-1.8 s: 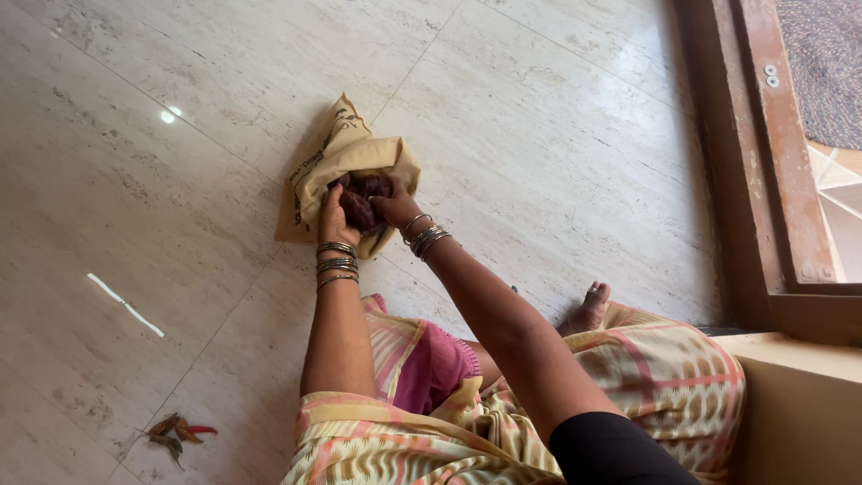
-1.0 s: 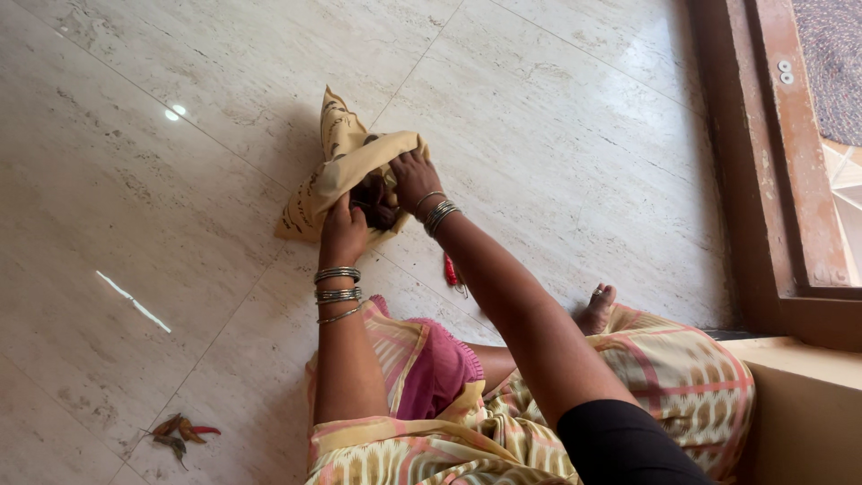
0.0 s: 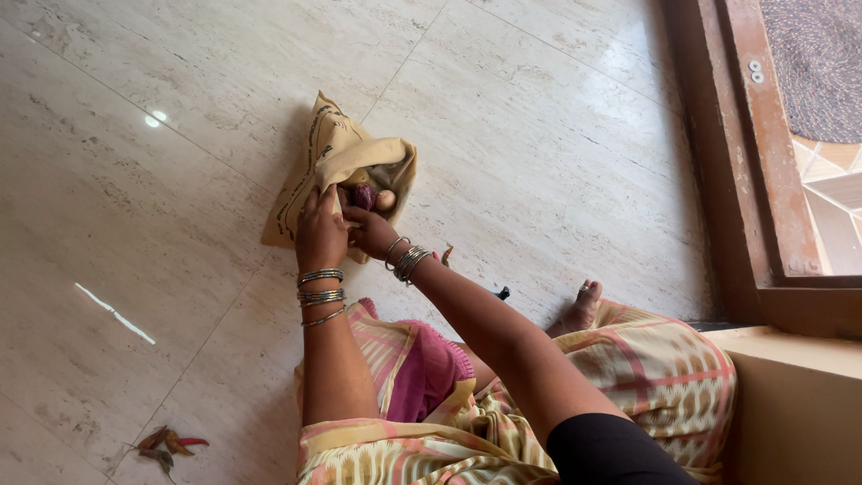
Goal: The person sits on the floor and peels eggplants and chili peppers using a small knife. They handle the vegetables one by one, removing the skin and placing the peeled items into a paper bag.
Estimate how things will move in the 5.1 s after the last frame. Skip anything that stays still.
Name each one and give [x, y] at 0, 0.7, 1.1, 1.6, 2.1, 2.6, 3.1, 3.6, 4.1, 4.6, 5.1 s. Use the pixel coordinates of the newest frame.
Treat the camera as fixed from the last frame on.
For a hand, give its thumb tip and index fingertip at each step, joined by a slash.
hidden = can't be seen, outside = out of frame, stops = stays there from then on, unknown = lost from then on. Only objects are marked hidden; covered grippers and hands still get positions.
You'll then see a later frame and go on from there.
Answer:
tan printed bag: [334, 168] [329, 186] stops
pair of red and green chili peppers: [444, 255] [444, 255] [433, 274] [376, 214] hidden hidden hidden hidden hidden hidden hidden
small blue cloth: [502, 292] [502, 292] [502, 292] [502, 292] [486, 314] [496, 317] [491, 297] [482, 288] [489, 278] [487, 283] [498, 287]
striped purple eggplant: [364, 197] [364, 197] [364, 197] [364, 197] [363, 196] [362, 195] [367, 193] [370, 194] [437, 263] [453, 295] [462, 294]
left hand: [341, 218]/[333, 185] [412, 229]/[411, 209] [343, 213]/[328, 183] [352, 200]/[355, 182] [363, 212]/[373, 202] [357, 208]/[350, 191] [371, 204]/[354, 174] [380, 203]/[365, 170] [428, 249]/[439, 231] [449, 259]/[468, 256] [463, 264]/[476, 263]
right hand: [350, 232]/[341, 207] [469, 274]/[470, 251] [435, 290]/[423, 275] [376, 222]/[374, 204] [493, 328]/[480, 293] [507, 301]/[501, 292] [494, 275]/[488, 274] [494, 283]/[485, 263] [493, 280]/[485, 249] [506, 254]/[485, 253] [491, 269]/[489, 254]

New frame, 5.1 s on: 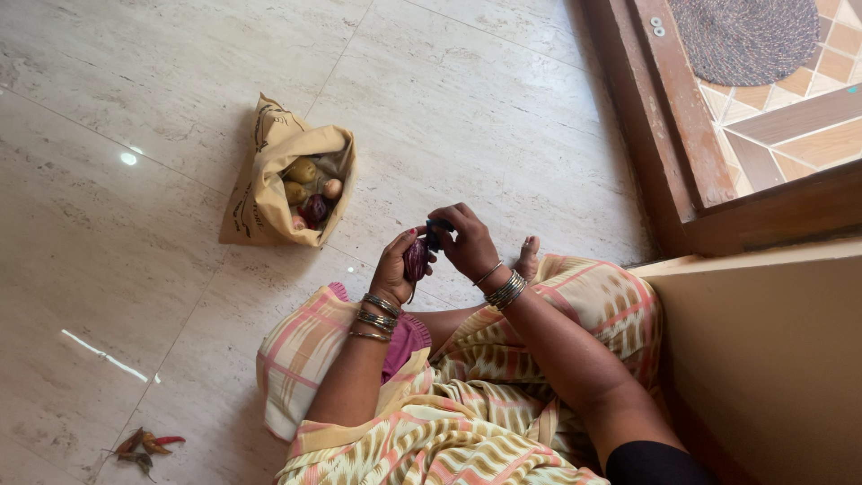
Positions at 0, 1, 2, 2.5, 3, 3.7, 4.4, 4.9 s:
small blue cloth: [435, 236] [410, 262] [403, 262] [422, 241] hidden hidden [404, 263] [434, 232]
striped purple eggplant: [415, 259] [410, 244] [407, 242] [418, 252] [418, 245] [402, 241] [404, 240] [424, 252]
left hand: [411, 230]/[426, 229] [393, 228]/[415, 224] [390, 229]/[411, 225] [403, 228]/[425, 222] [400, 227]/[422, 227] [390, 227]/[404, 227] [388, 225]/[405, 223] [411, 227]/[427, 228]
right hand: [435, 228]/[431, 214] [424, 262]/[409, 254] [418, 264]/[404, 258] [435, 246]/[423, 237] [434, 248]/[420, 234] [418, 269]/[401, 260] [419, 270]/[402, 261] [439, 234]/[428, 221]

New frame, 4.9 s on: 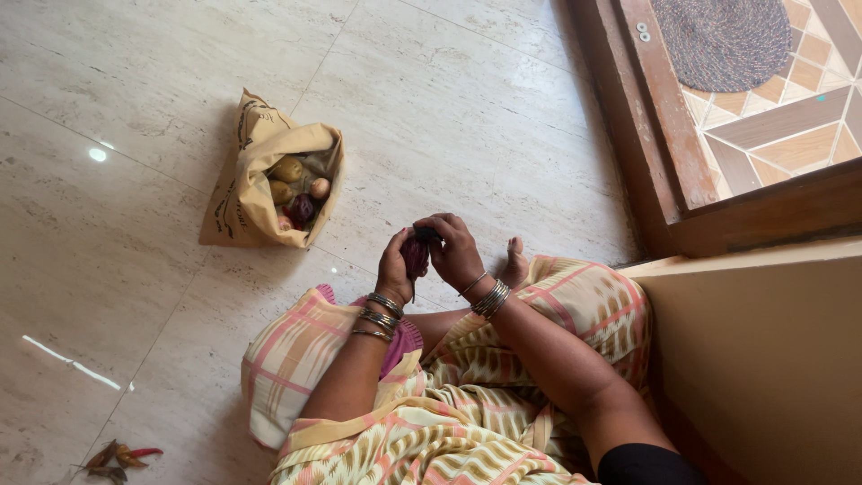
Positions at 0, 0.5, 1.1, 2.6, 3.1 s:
small blue cloth: [427, 234] [422, 244] [417, 255] [432, 245] [425, 252]
striped purple eggplant: [415, 255] [396, 243] [412, 247] [422, 255] [419, 255]
left hand: [402, 230]/[418, 231] [383, 227]/[395, 226] [398, 231]/[413, 224] [413, 230]/[433, 237] [403, 231]/[424, 236]
right hand: [431, 237]/[419, 223] [410, 268]/[396, 256] [425, 256]/[414, 246] [433, 246]/[430, 235] [425, 259]/[421, 245]

